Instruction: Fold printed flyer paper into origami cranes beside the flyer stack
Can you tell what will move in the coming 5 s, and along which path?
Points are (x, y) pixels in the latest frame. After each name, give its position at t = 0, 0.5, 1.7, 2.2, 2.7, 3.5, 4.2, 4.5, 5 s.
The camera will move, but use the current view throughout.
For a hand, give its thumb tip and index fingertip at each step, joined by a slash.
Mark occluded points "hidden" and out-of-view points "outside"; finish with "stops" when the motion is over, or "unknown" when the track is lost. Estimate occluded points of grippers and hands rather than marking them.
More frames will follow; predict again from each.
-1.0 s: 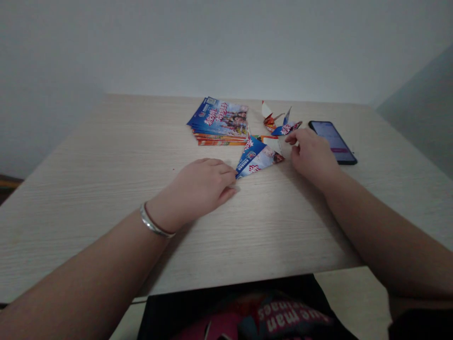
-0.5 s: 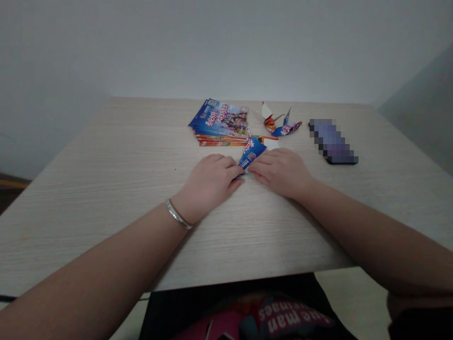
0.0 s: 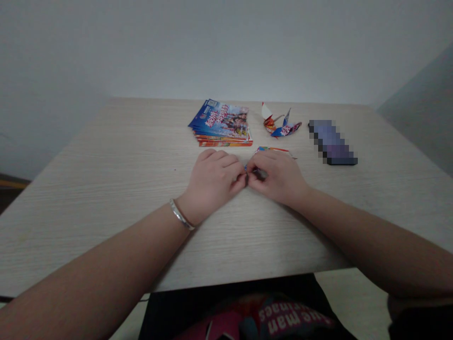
partly folded printed flyer: (259, 165) (249, 156) (246, 164) (251, 165) (259, 159) (248, 179) (247, 180) (243, 178) (240, 180)
left hand: (245, 174)/(237, 178) (227, 165)/(222, 173) (236, 175)/(234, 179) (223, 174)/(222, 177) (209, 171)/(209, 174) (244, 198)/(242, 173) (245, 198)/(241, 161) (240, 194)/(236, 161) (230, 182)/(234, 149)
right hand: (253, 174)/(250, 175) (272, 164)/(269, 164) (252, 175)/(245, 176) (269, 162)/(264, 165) (283, 152)/(277, 155) (255, 186)/(249, 161) (260, 180)/(256, 167) (269, 174)/(265, 175) (268, 186)/(257, 185)

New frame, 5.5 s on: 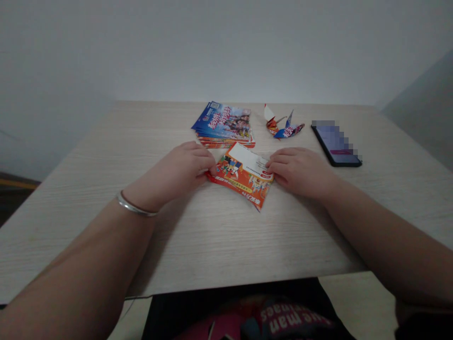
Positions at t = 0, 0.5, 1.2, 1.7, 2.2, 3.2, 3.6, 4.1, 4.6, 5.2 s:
partly folded printed flyer: (242, 174) (244, 175) (244, 177) (240, 165) (239, 167) (242, 175) (240, 176) (236, 166) (235, 165) (234, 160)
left hand: (213, 173)/(213, 180) (219, 182)/(220, 180) (226, 183)/(232, 181) (223, 168)/(213, 174) (215, 175)/(216, 164) (221, 177)/(229, 179) (220, 181)/(225, 184) (218, 179)/(232, 170) (225, 191)/(226, 186) (232, 187)/(237, 190)
right hand: (272, 172)/(268, 173) (271, 181)/(273, 174) (264, 178)/(255, 179) (259, 164)/(270, 172) (265, 174)/(272, 174) (266, 182)/(264, 184) (264, 191)/(263, 188) (265, 182)/(263, 182) (264, 183)/(265, 183) (255, 182)/(247, 178)

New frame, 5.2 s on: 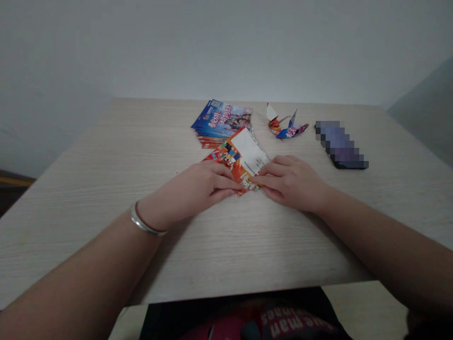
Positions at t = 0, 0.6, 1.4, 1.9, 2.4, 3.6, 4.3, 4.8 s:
left hand: (237, 191)/(242, 194) (222, 177)/(214, 180) (229, 193)/(238, 183) (233, 197)/(237, 178) (232, 194)/(237, 175) (235, 193)/(231, 174) (241, 196)/(243, 175) (246, 198)/(244, 177)
right hand: (261, 186)/(252, 181) (258, 179)/(254, 174) (261, 180)/(256, 178) (259, 180)/(253, 179) (260, 179)/(253, 179) (256, 179)/(250, 177) (263, 178)/(255, 178) (262, 179)/(257, 179)

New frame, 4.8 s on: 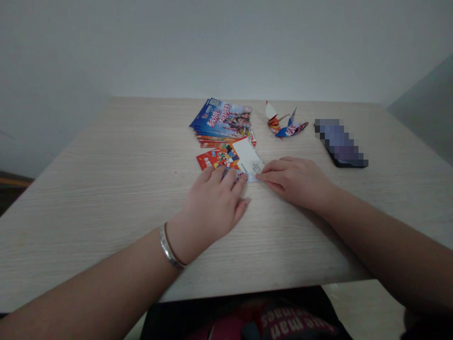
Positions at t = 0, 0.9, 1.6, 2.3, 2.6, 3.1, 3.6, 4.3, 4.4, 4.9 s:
left hand: (248, 200)/(245, 178) (249, 200)/(250, 178) stops
right hand: (264, 180)/(258, 180) (267, 176)/(261, 175) (277, 168)/(278, 171) (264, 175)/(259, 176) (264, 174)/(258, 175) (269, 174)/(264, 175) (267, 177)/(258, 176) (273, 175)/(268, 177) (277, 175)/(271, 178) (269, 178)/(262, 179)

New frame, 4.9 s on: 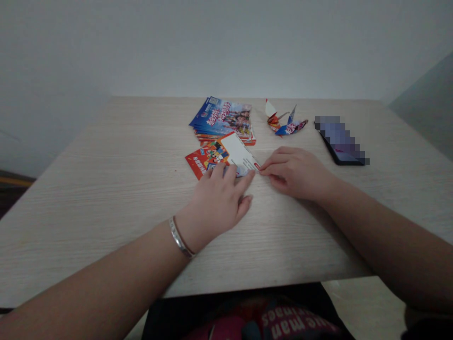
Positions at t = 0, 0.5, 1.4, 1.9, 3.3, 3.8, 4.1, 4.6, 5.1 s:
partly folded printed flyer: (225, 155) (225, 157) (222, 160) (226, 156) (240, 160) (234, 158) (242, 164) (245, 168) (249, 172)
left hand: (251, 196)/(251, 173) (246, 198)/(237, 175) (202, 192)/(195, 203) (227, 178)/(227, 179) (236, 169)/(232, 172) (242, 182)/(240, 185) (233, 181)/(234, 183) (222, 183)/(223, 185) (241, 197)/(246, 178)
right hand: (269, 175)/(261, 177) (269, 176)/(262, 176) (270, 176)/(262, 177) (260, 177)/(260, 174) (265, 171)/(262, 171) (254, 183)/(253, 187) (271, 180)/(268, 185) (286, 181)/(287, 181) (280, 191)/(276, 191)

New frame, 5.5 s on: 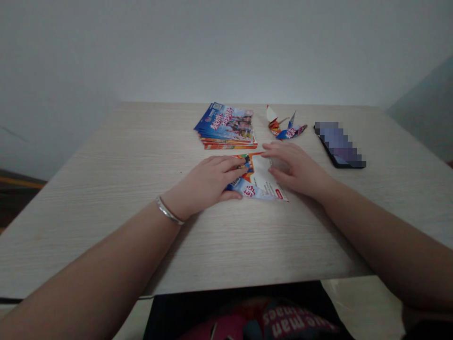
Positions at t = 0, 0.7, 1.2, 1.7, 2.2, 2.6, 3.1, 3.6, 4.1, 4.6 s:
partly folded printed flyer: (253, 178) (256, 173) (263, 164) (252, 164) (252, 168) (254, 166) (257, 162) (256, 167) (257, 164) (261, 164)
left hand: (243, 198)/(247, 172) (229, 172)/(233, 172) (249, 205)/(249, 193) (229, 179)/(232, 173) (228, 173)/(237, 174) (238, 189)/(240, 179) (235, 182)/(235, 178) (234, 184)/(238, 180) (235, 184)/(230, 184) (238, 195)/(247, 178)
right hand: (271, 171)/(261, 159) (277, 163)/(272, 154) (286, 161)/(280, 146) (268, 202)/(258, 174) (265, 183)/(257, 182) (270, 179)/(260, 181) (270, 176)/(265, 175) (270, 188)/(265, 189) (266, 169)/(272, 178) (268, 171)/(278, 176)

